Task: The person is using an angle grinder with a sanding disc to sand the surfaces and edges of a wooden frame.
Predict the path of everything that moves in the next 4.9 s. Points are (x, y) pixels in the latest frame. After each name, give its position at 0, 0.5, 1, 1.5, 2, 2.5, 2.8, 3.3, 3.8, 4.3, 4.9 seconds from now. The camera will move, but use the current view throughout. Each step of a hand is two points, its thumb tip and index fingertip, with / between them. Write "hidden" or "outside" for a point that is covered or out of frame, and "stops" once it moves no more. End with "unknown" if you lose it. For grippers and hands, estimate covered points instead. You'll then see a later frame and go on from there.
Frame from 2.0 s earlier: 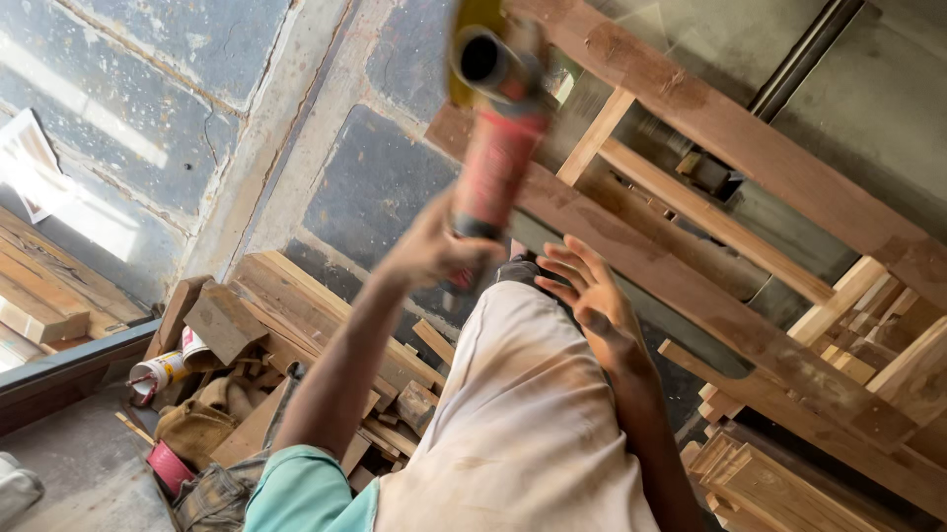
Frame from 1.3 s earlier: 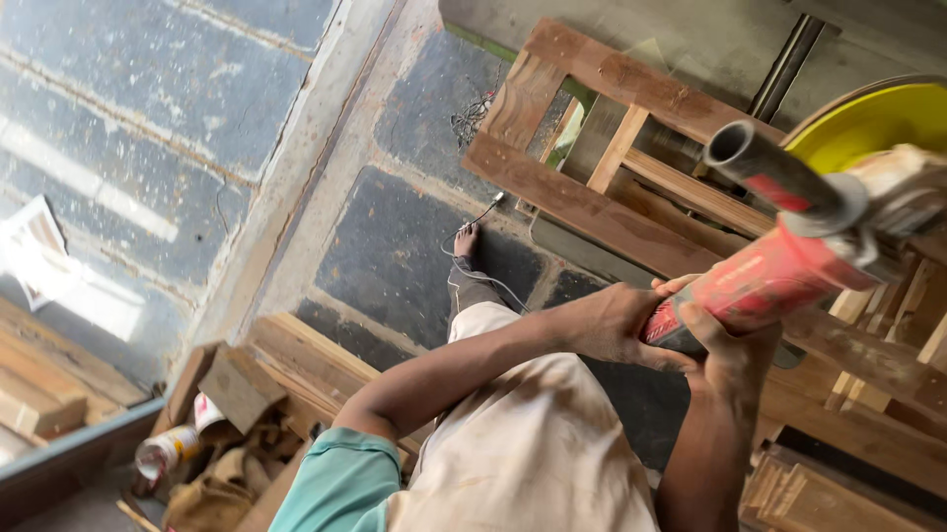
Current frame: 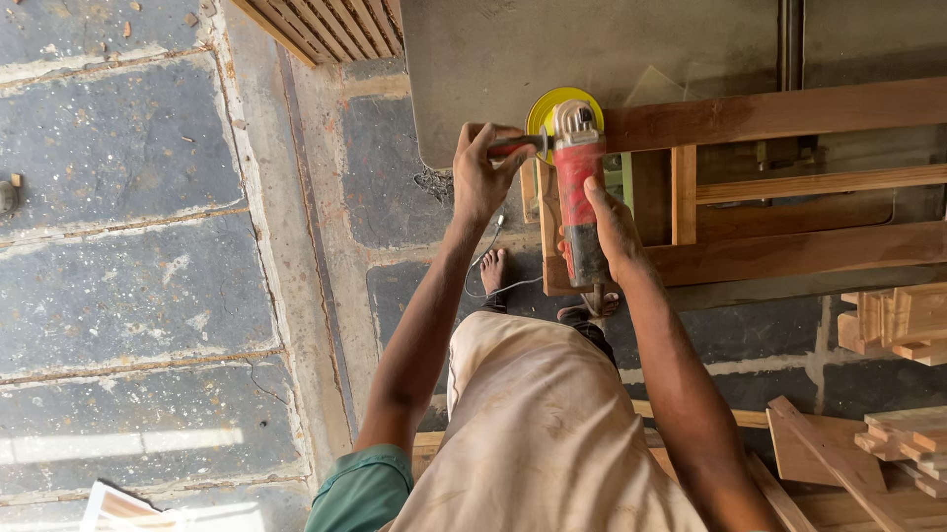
red angle grinder with yellow sanding disc: (577, 174) (576, 235) (595, 296) (600, 345) (623, 363) (639, 244) (638, 179) (614, 266) (595, 349) (627, 235) (619, 218)
left hand: (533, 150)/(519, 134) (528, 218)/(517, 201) (552, 280)/(538, 265) (557, 335)/(542, 317) (575, 356)/(563, 337) (588, 230)/(572, 218) (591, 157)/(572, 145) (572, 251)/(551, 241) (558, 337)/(538, 324) (581, 212)/(563, 201) (575, 200)/(558, 186)
right hand: (593, 178)/(573, 204) (589, 243)/(572, 262) (610, 305)/(591, 316) (614, 355)/(594, 364) (636, 380)/(618, 372) (653, 259)/(634, 277) (651, 185)/(632, 214) (631, 277)/(613, 293) (612, 361)/(597, 366) (643, 248)/(622, 269) (639, 226)/(615, 250)

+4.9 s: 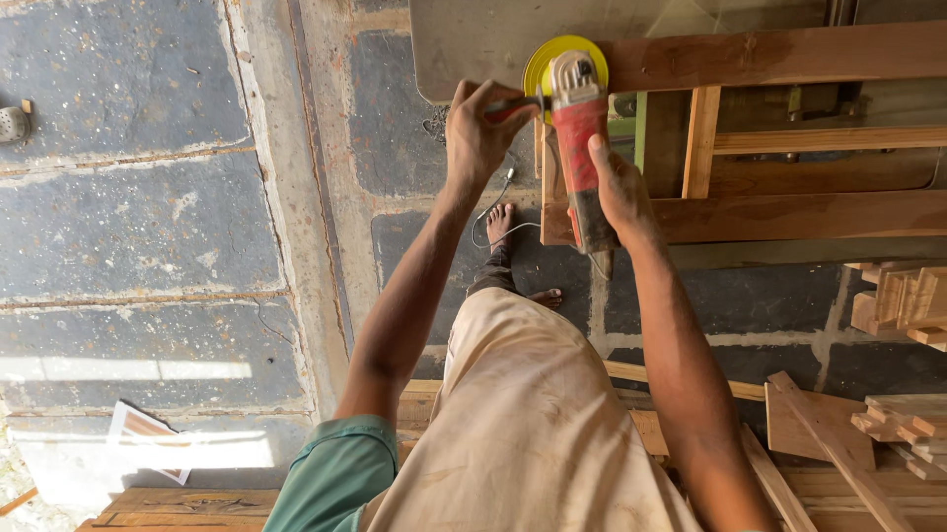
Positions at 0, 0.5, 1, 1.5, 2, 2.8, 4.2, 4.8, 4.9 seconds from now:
red angle grinder with yellow sanding disc: (580, 133) (558, 231) (557, 273) (577, 231) (582, 285) (603, 267) (563, 278) (639, 270) (607, 267)
left hand: (534, 111)/(518, 96) (515, 218)/(499, 202) (512, 260)/(491, 246) (532, 217)/(518, 209) (539, 275)/(515, 244) (562, 247)/(544, 229) (521, 256)/(505, 245) (606, 243)/(590, 227) (571, 244)/(550, 231)
right hand: (598, 139)/(578, 172) (577, 239)/(562, 256) (575, 278)/(568, 265) (598, 235)/(583, 257) (598, 293)/(587, 279) (611, 285)/(602, 274) (578, 302)/(563, 305) (653, 294)/(623, 296) (619, 292)/(594, 296)

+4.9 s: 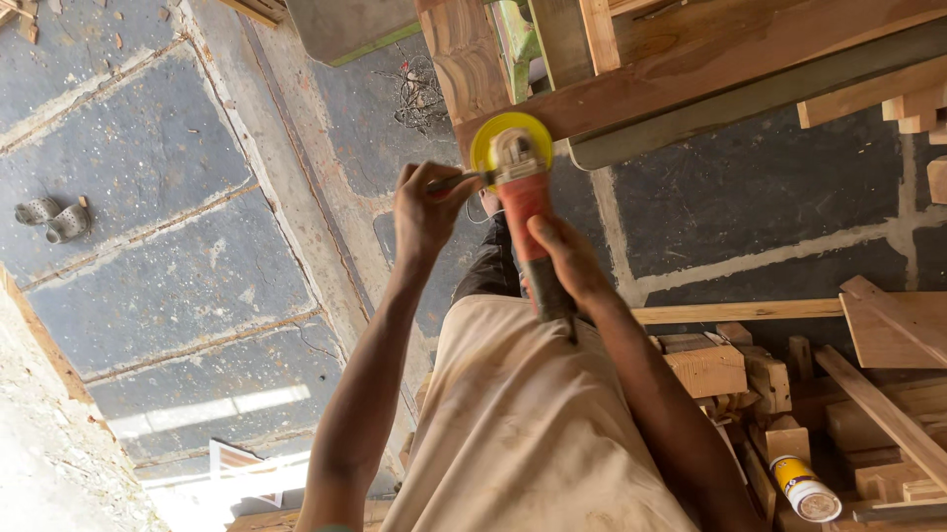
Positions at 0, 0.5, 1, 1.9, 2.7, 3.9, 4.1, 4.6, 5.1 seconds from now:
red angle grinder with yellow sanding disc: (524, 198) (473, 225) (564, 195) (461, 135) (426, 108) (506, 243) (512, 180) (446, 26) (513, 19)
left hand: (477, 184)/(456, 176) (424, 221)/(408, 215) (521, 171)/(502, 163) (416, 124)/(399, 117) (384, 102)/(366, 102) (462, 239)/(443, 230) (460, 174)/(443, 166) (381, 22)/(369, 19) (461, 34)/(440, 34)
right hand: (538, 220)/(526, 234) (486, 244)/(489, 253) (577, 218)/(561, 234) (469, 151)/(477, 177) (435, 119)/(450, 147) (518, 259)/(523, 269) (520, 194)/(523, 210) (453, 42)/(469, 70) (529, 24)/(535, 62)

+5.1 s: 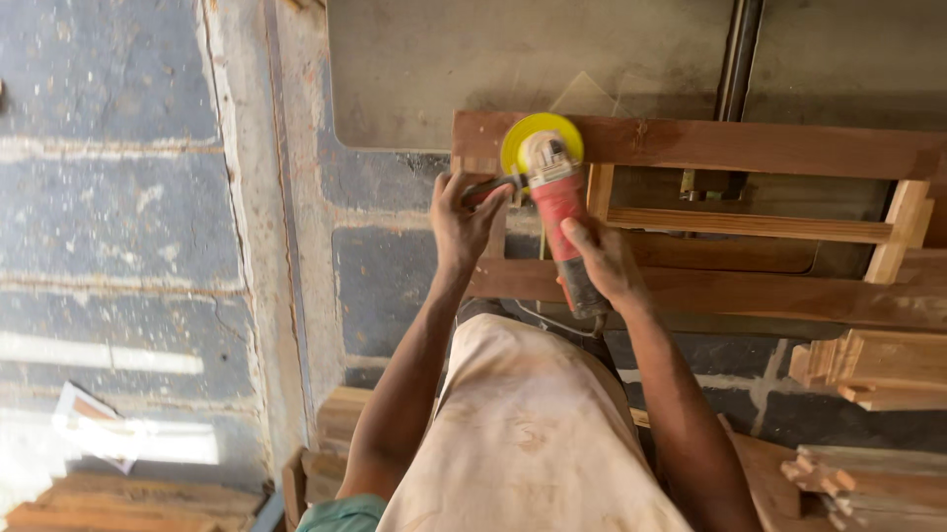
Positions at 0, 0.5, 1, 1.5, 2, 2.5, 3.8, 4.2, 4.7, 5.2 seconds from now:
red angle grinder with yellow sanding disc: (556, 201) (684, 202) (671, 177) (516, 179) (596, 193) (611, 181) (629, 176) (757, 188) (775, 169) (581, 176)
left hand: (507, 191)/(489, 180) (634, 189)/(611, 179) (633, 151)/(610, 142) (469, 170)/(443, 165) (548, 179)/(528, 169) (573, 156)/(548, 143) (584, 155)/(564, 141) (715, 161)/(691, 147) (739, 137)/(717, 123) (533, 159)/(510, 149)
right hand: (570, 224)/(561, 235) (702, 219)/(681, 240) (689, 197)/(651, 222) (533, 196)/(519, 209) (606, 214)/(592, 231) (624, 202)/(597, 222) (642, 198)/(621, 212) (773, 210)/(738, 227) (792, 192)/(743, 212) (597, 198)/(575, 213)

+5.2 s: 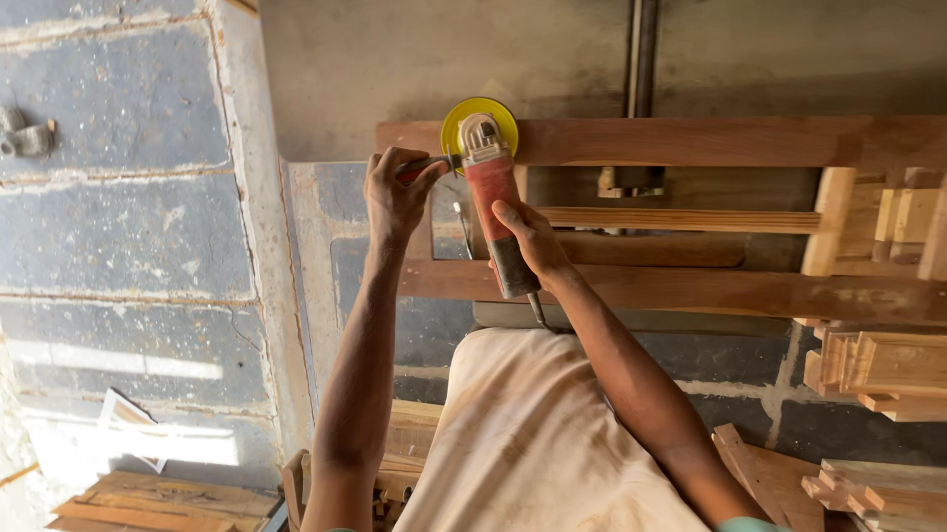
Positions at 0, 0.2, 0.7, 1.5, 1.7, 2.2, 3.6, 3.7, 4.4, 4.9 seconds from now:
red angle grinder with yellow sanding disc: (490, 182) (427, 187) (532, 198) (858, 223) (895, 225) (870, 186) outside outside (791, 202) (763, 193)
left hand: (442, 167)/(420, 158) (378, 183)/(361, 178) (485, 181)/(466, 171) (819, 189)/(794, 174) (852, 189)/(825, 174) (834, 140)/(810, 125) (921, 137)/(906, 118) (937, 124)/(924, 106) (755, 160)/(735, 145) (727, 159)/(706, 147)
right hand: (499, 203)/(491, 218) (437, 212)/(442, 227) (542, 222)/(535, 242) (872, 249)/(820, 262) (917, 252)/(856, 266) (896, 211)/(823, 231) outside/(895, 224) outside/(915, 213) (813, 229)/(761, 243) (787, 224)/(740, 234)

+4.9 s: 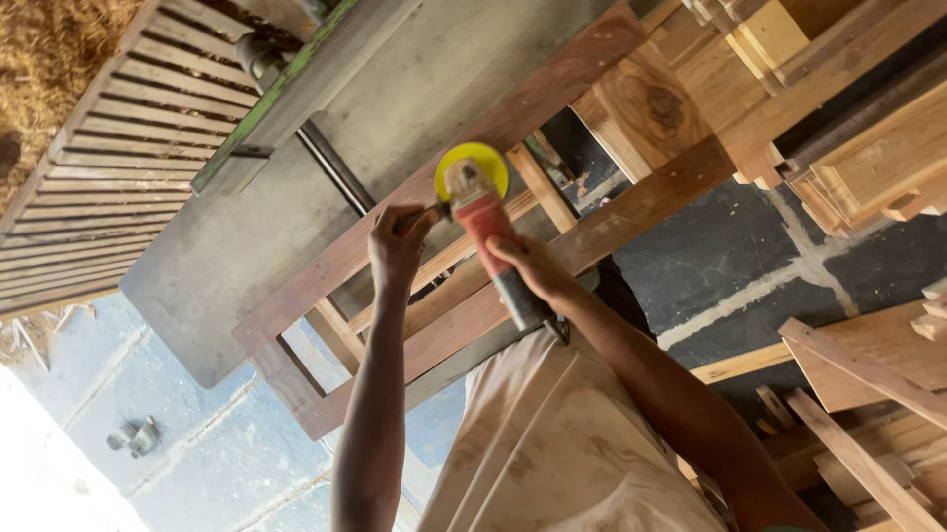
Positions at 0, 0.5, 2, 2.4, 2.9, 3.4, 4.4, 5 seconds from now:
red angle grinder with yellow sanding disc: (482, 220) (611, 110) (633, 135) (579, 172) (469, 238) (370, 292) (312, 353) (411, 277)
left hand: (432, 216)/(420, 214) (557, 82)/(542, 73) (579, 104)/(564, 95) (525, 150)/(510, 144) (415, 253)/(404, 246) (341, 327)/(331, 328) (297, 381)/(288, 383) (381, 310)/(371, 310)
right hand: (494, 241)/(493, 258) (620, 126)/(598, 158) (641, 158)/(622, 187) (589, 191)/(573, 217) (484, 267)/(505, 277) (376, 302)/(411, 305) (308, 355)/(350, 356) (423, 276)/(458, 288)

